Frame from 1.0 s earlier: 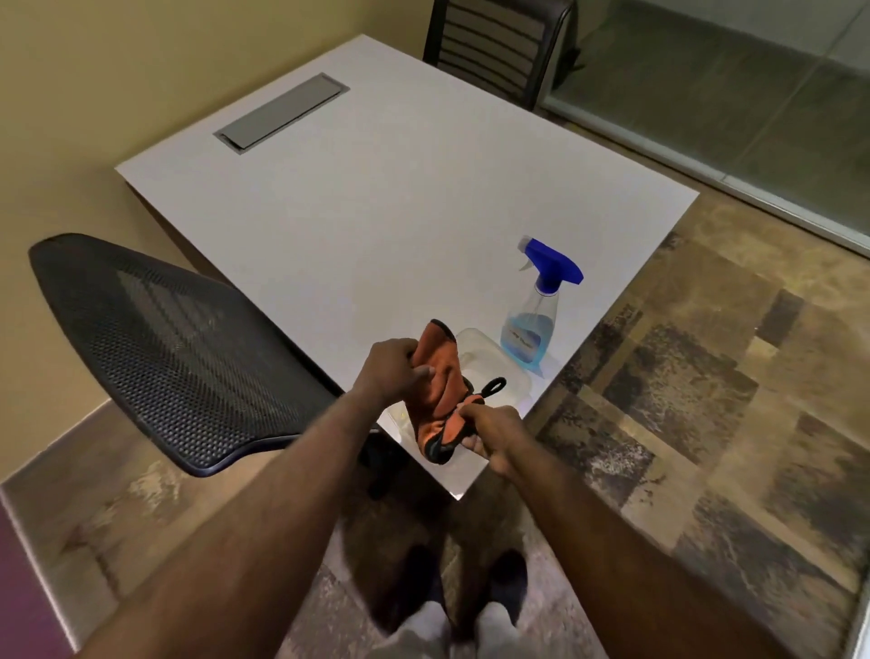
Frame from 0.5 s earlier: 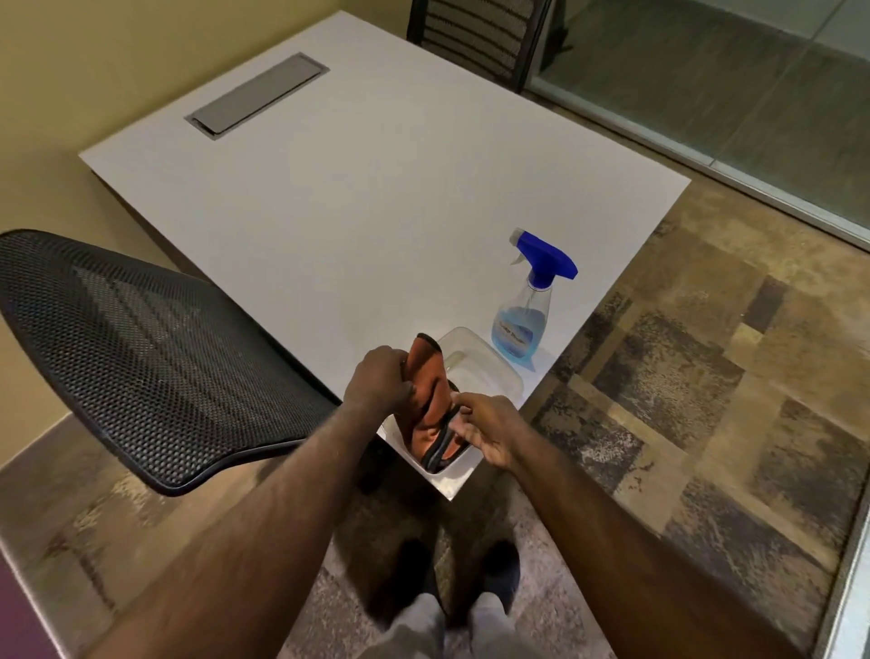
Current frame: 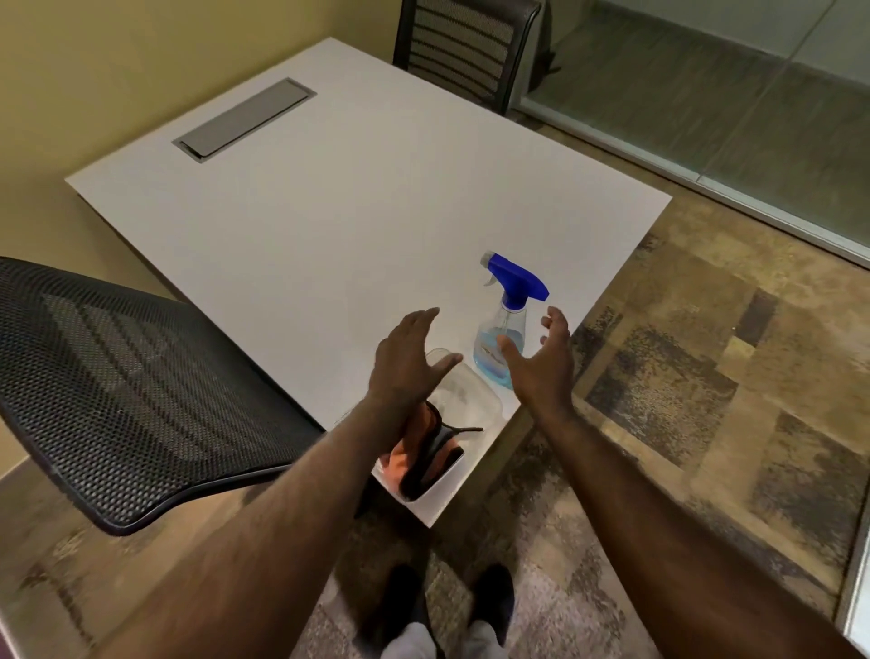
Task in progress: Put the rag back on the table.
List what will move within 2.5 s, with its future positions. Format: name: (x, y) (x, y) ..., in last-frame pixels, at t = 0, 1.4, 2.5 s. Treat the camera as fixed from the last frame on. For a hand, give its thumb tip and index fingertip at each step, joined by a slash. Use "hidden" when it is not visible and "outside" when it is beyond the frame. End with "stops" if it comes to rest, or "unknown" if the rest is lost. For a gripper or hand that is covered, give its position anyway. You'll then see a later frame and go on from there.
spray bottle with blue trigger head: (506, 326) (468, 344) (457, 374)
left hand: (466, 355)/(440, 310) (476, 361)/(460, 326) (457, 376)/(442, 343)
right hand: (499, 333)/(543, 308) (468, 335)/(481, 321) (451, 362)/(462, 341)

